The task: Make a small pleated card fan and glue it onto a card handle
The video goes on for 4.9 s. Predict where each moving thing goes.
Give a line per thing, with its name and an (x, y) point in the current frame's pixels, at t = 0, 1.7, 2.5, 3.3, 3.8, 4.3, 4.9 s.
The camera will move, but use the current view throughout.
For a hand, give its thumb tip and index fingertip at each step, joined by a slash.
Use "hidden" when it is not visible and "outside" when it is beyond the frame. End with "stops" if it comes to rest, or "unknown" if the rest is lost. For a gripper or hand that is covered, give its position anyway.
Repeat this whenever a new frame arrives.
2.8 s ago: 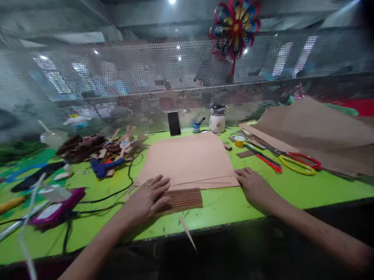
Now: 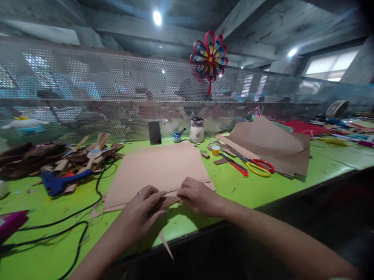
pleated brown card: (168, 202) (136, 206) (137, 214) (132, 218) (117, 223) stops
large tan card sheet: (159, 171) (159, 171) (160, 172) (168, 167) (175, 169) (172, 162) (166, 165)
left hand: (164, 207)/(167, 198) (122, 210)/(122, 211) (123, 217)/(126, 215) (119, 229)/(127, 208) (172, 201)/(173, 189) (189, 185)/(193, 177) (175, 178)/(192, 163)

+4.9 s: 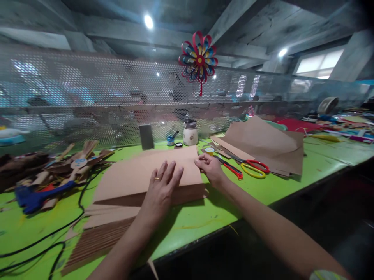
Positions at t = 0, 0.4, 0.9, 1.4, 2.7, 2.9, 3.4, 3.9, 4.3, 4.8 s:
large tan card sheet: (153, 173) (152, 177) (150, 177) (148, 180) (150, 180) (150, 181) (150, 181) (152, 179) stops
red and black utility knife: (231, 167) (231, 167) (222, 156) (226, 162) (207, 162) (208, 162) (212, 168) (221, 185) (224, 187) (224, 189)
left hand: (166, 186)/(183, 169) (176, 191)/(188, 182) (172, 191)/(180, 187) (171, 192)/(174, 196) (175, 198)/(175, 202) (178, 198)/(174, 204) (177, 197)/(173, 204) (178, 194)/(178, 199) (185, 193)/(190, 190) (182, 194)/(189, 189)
right hand: (193, 158)/(194, 161) (189, 161)/(190, 160) (212, 161)/(213, 159) (227, 168)/(228, 165) (216, 166)/(211, 163) (217, 166)/(211, 162) (219, 171)/(211, 168) (226, 189)/(219, 186) stops

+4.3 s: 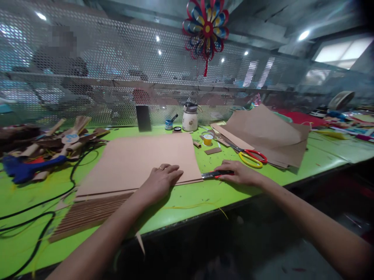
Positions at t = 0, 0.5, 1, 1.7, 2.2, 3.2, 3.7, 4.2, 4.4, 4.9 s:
red and black utility knife: (217, 173) (218, 176) (215, 177) (213, 180) (215, 177) (213, 172) (211, 173) (210, 176) (211, 177) (211, 179)
left hand: (178, 176)/(183, 174) (174, 178)/(183, 173) (175, 177)/(183, 173) (177, 176)/(184, 173) (171, 179)/(171, 178) unknown
right hand: (219, 177)/(213, 173) (220, 178)/(213, 175) (218, 179)/(212, 175) (216, 183)/(212, 178) (218, 180)/(213, 176) (214, 175)/(211, 170) (210, 175)/(207, 171) (212, 179)/(209, 174) (212, 179)/(209, 174) (214, 183)/(211, 177)

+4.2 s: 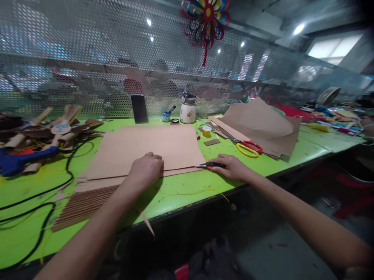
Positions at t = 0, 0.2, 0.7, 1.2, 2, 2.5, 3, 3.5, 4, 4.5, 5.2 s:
large tan card sheet: (146, 150) (146, 150) (148, 149) (148, 149) (148, 150) (149, 149) (148, 149) (148, 148) (151, 149) stops
red and black utility knife: (210, 165) (211, 166) (210, 168) (205, 169) (191, 169) (193, 173) (208, 170) (196, 165) (202, 163) (207, 164) (197, 164)
left hand: (163, 167)/(162, 172) (164, 168)/(165, 171) (164, 168)/(166, 171) (164, 168)/(166, 171) (159, 168)/(162, 171) (160, 164)/(160, 167) (154, 171)/(157, 172) (161, 169)/(159, 172) (172, 167)/(173, 168) (156, 163)/(155, 160) (148, 171)/(154, 164)
right hand: (212, 168)/(208, 164) (212, 168)/(208, 164) (214, 171)/(210, 166) (209, 172)/(205, 167) (194, 173)/(193, 169) (198, 176)/(196, 172) (209, 174)/(207, 171) (199, 169)/(197, 167) (205, 167)/(203, 163) (209, 168)/(207, 165) (197, 166)/(193, 162)

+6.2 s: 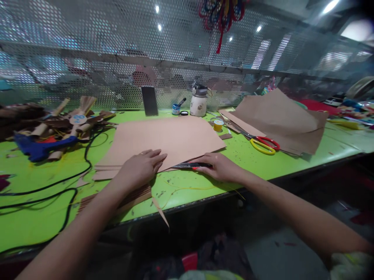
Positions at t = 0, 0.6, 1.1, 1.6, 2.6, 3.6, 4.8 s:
red and black utility knife: (192, 166) (185, 165) (188, 163) (191, 158) (179, 166) (167, 168) (237, 139)
left hand: (161, 163)/(166, 156) (161, 157)/(164, 154) (150, 156)/(151, 158) (150, 160)/(151, 166) (149, 161)/(150, 168) (150, 159)/(149, 166) (157, 162)/(152, 167)
right hand: (196, 170)/(189, 163) (185, 169)/(183, 165) (188, 167)/(185, 165) (191, 161)/(189, 160) (181, 169)/(175, 164) (169, 173)/(168, 170) (234, 140)/(236, 135)

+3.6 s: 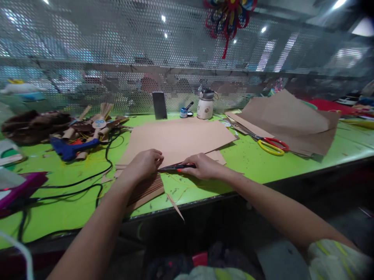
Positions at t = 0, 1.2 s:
red and black utility knife: (178, 167) (244, 140)
right hand: (181, 172)/(179, 169) (241, 141)/(244, 136)

